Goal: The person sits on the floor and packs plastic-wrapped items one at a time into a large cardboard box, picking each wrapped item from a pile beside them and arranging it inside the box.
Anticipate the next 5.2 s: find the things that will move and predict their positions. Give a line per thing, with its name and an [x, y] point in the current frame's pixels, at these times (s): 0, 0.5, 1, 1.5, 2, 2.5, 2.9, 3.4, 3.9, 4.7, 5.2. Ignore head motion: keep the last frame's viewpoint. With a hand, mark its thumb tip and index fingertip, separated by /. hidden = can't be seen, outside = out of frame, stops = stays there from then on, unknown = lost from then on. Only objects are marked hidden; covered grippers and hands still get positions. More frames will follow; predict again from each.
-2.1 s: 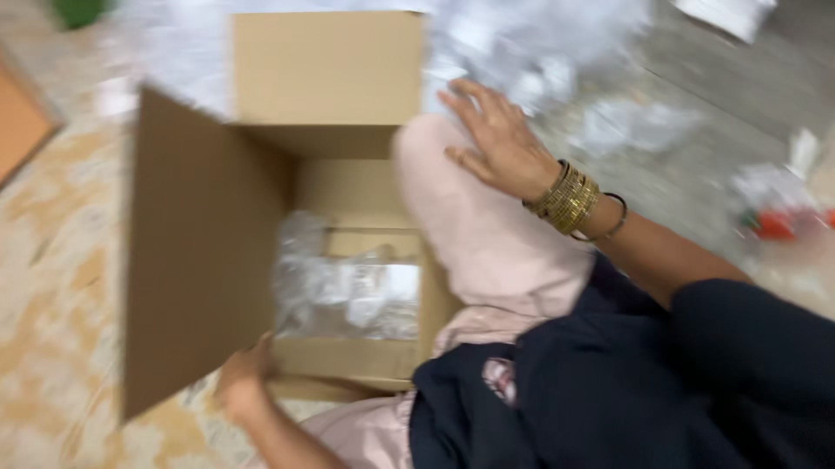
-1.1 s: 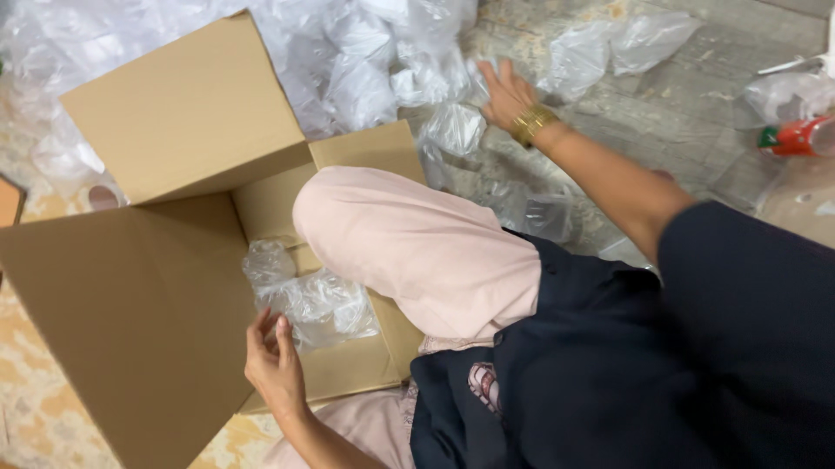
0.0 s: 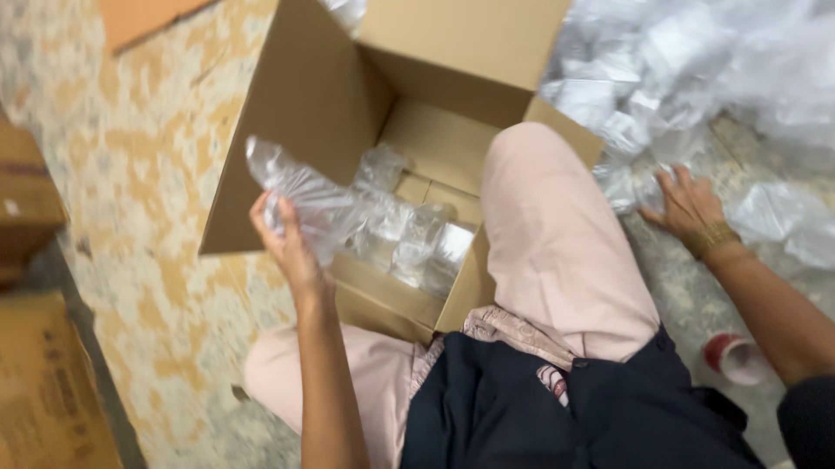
plastic-wrapped clear container: [307, 202] [327, 223] [379, 223] [388, 191] [392, 230] stops
plastic-wrapped clear container: [642, 189] [690, 70] [484, 214] [438, 232] stops
plastic-wrapped clear container: hidden hidden hidden hidden hidden hidden [686, 143] [665, 140] [612, 179] [348, 253] [352, 249]
plastic-wrapped clear container: [763, 211] [763, 211] [763, 211] [763, 211] [763, 211] [763, 211] [763, 211] [763, 211] [763, 211] [739, 107] [429, 164]
left hand: [285, 203]/[277, 194] [305, 216]/[295, 209] [361, 209]/[348, 201] [384, 200]/[345, 193] [360, 263]/[325, 246] [351, 265]/[324, 249] [341, 281]/[323, 269] [323, 278]/[290, 256] [579, 227]/[549, 148] [335, 264]/[314, 230] [351, 260]/[323, 232]
right hand: [635, 212]/[655, 167] [644, 116]/[679, 59] [470, 211]/[481, 180] [411, 188]/[430, 166] [456, 200]/[458, 178] [403, 209]/[393, 195] [406, 234]/[394, 227] [642, 162]/[667, 115] [599, 234]/[651, 175] [694, 144]/[759, 64] unknown

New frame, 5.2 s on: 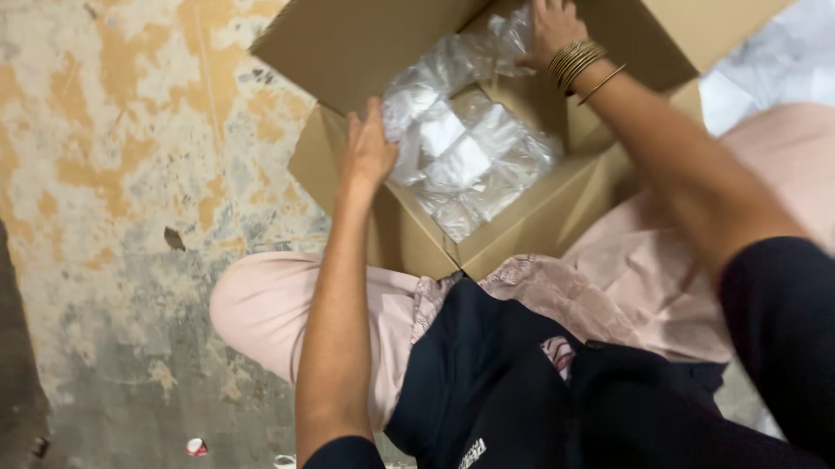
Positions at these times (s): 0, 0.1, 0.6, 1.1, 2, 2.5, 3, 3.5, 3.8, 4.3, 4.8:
plastic-wrapped clear container: [402, 130] [402, 119] [400, 119] [434, 83] hidden hidden hidden hidden hidden hidden hidden
plastic-wrapped clear container: [545, 80] [493, 62] [494, 76] hidden hidden hidden hidden hidden hidden hidden hidden
plastic-wrapped clear container: [819, 338] [819, 338] [819, 338] [819, 338] [819, 338] [819, 338] [771, 294] [690, 221] [416, 106] hidden hidden
plastic-wrapped clear container: [642, 311] [642, 311] [642, 311] [642, 311] [642, 311] [642, 311] [642, 311] [607, 302] [590, 297] [729, 218] [369, 126]
plastic-wrapped clear container: hidden hidden hidden hidden hidden hidden [619, 205] [619, 205] [619, 205] [605, 197] [592, 190]
left hand: [391, 142]/[373, 92] [392, 145]/[378, 100] [397, 134]/[373, 98] [406, 84]/[372, 70] [343, 176]/[316, 179] unknown

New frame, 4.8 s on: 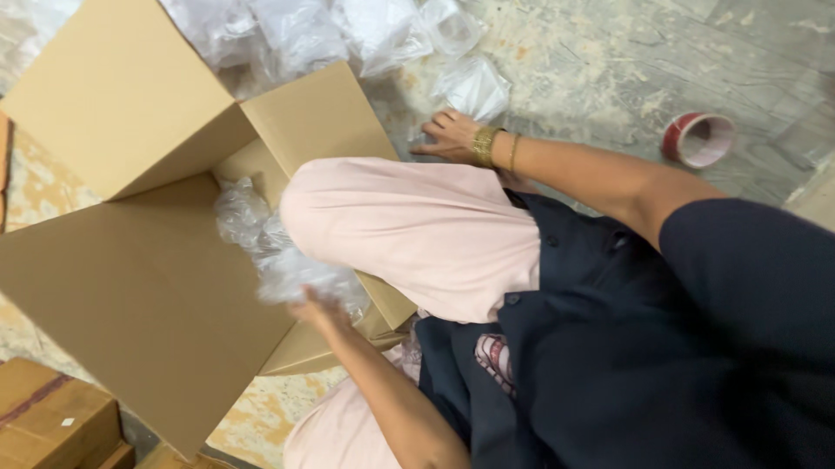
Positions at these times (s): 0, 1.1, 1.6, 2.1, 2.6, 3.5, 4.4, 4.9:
plastic-wrapped clear container: [420, 130] [317, 99] [305, 297] [294, 286] hidden hidden hidden hidden
plastic-wrapped clear container: [475, 89] [475, 89] [454, 85] [441, 83] [256, 320] [311, 298] [311, 298] hidden
plastic-wrapped clear container: hidden hidden hidden [384, 106] [384, 106] [318, 109] hidden hidden
plastic-wrapped clear container: hidden hidden hidden hidden [469, 33] [469, 33] [345, 181] [287, 288]
plastic-wrapped clear container: hidden hidden hidden [469, 138] [469, 138] [469, 138] [469, 138] [496, 81]
left hand: [300, 288]/[286, 302] [294, 263]/[249, 279] [284, 309]/[285, 322] [275, 310]/[264, 332] [275, 324]/[261, 286] [328, 219]/[275, 218] [323, 233]/[270, 221] [279, 302]/[276, 321]
right hand: [436, 150]/[405, 137] [334, 138]/[302, 40] [360, 63]/outside [427, 108]/[413, 39] [285, 327]/[228, 286] [365, 165]/[334, 64] [346, 175]/[313, 136] [499, 101]/[490, 34]

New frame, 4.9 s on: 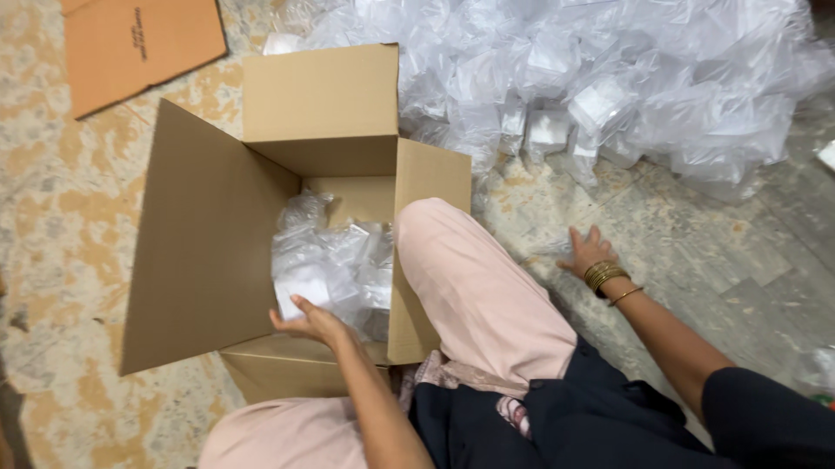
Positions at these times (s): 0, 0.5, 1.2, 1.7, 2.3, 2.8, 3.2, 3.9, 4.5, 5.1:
large open cardboard box: [320, 241] [320, 241] [320, 241] [313, 240] [398, 240] [403, 247] [405, 243] [402, 245] [409, 247] [412, 244]
plastic-wrapped clear container: [561, 248] [501, 173] [297, 305] stops
plastic-wrapped clear container: [583, 154] [583, 154] [592, 143] [567, 195] [444, 139] [427, 189] [458, 206] [444, 218] [444, 218] hidden
left hand: [293, 295]/[271, 311] [354, 255]/[318, 247] [320, 289]/[273, 322] [406, 276]/[392, 262] [486, 307]/[484, 290] [304, 284]/[267, 256] [257, 268]/[242, 268] [262, 264]/[245, 263] stops
right hand: [552, 264]/[567, 220] [504, 214]/[548, 155] [559, 159]/[570, 135] [570, 209]/[574, 165] [479, 129]/[483, 114] [438, 191]/[432, 162] [472, 203]/[480, 202] [491, 246]/[505, 214] [456, 249]/[479, 221] [431, 263]/[432, 231]

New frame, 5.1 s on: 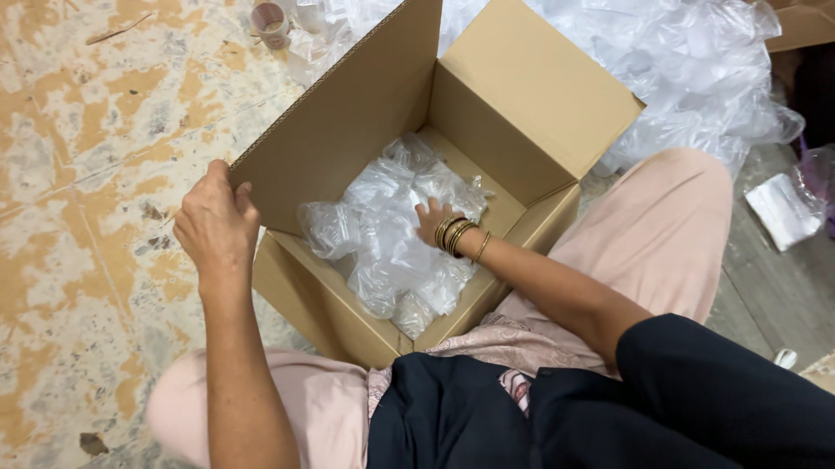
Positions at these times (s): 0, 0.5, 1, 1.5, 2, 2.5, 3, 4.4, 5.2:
left hand: [244, 188]/[226, 185] [239, 188]/[222, 176] [241, 189]/[224, 187] [242, 192]/[226, 181] [249, 182]/[230, 176] [245, 183]/[225, 181] [248, 188]/[230, 180] [262, 177]/[240, 155] [257, 185]/[240, 155]
right hand: [416, 231]/[421, 198] [446, 268]/[442, 222] [505, 228]/[515, 204] [489, 242]/[508, 235] [389, 275]/[395, 217] [432, 203]/[427, 166] [436, 181]/[435, 127] [360, 221]/[376, 151] [448, 181]/[469, 136]

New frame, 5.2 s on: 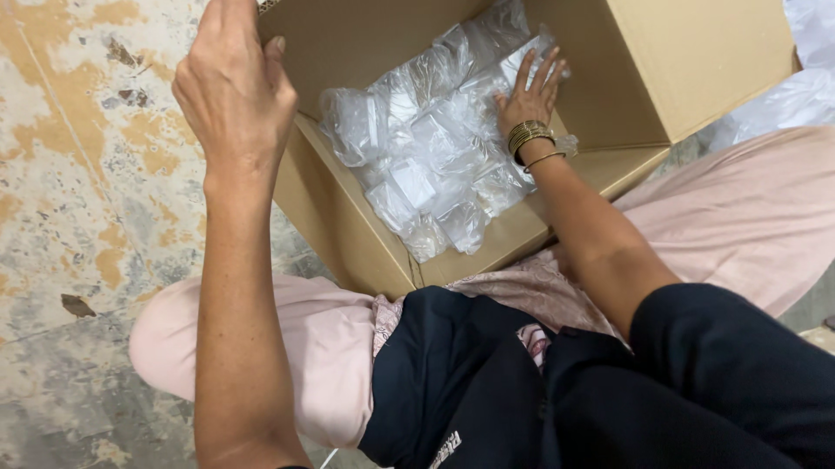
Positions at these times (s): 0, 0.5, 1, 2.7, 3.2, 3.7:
left hand: [269, 51]/[248, 0] [272, 38]/[254, 17] [274, 35]/[256, 23] unknown
right hand: [491, 84]/[534, 29] [471, 119]/[503, 50] [494, 109]/[543, 34] [417, 210]/[392, 141] [561, 144]/[544, 116] [582, 163]/[543, 135]

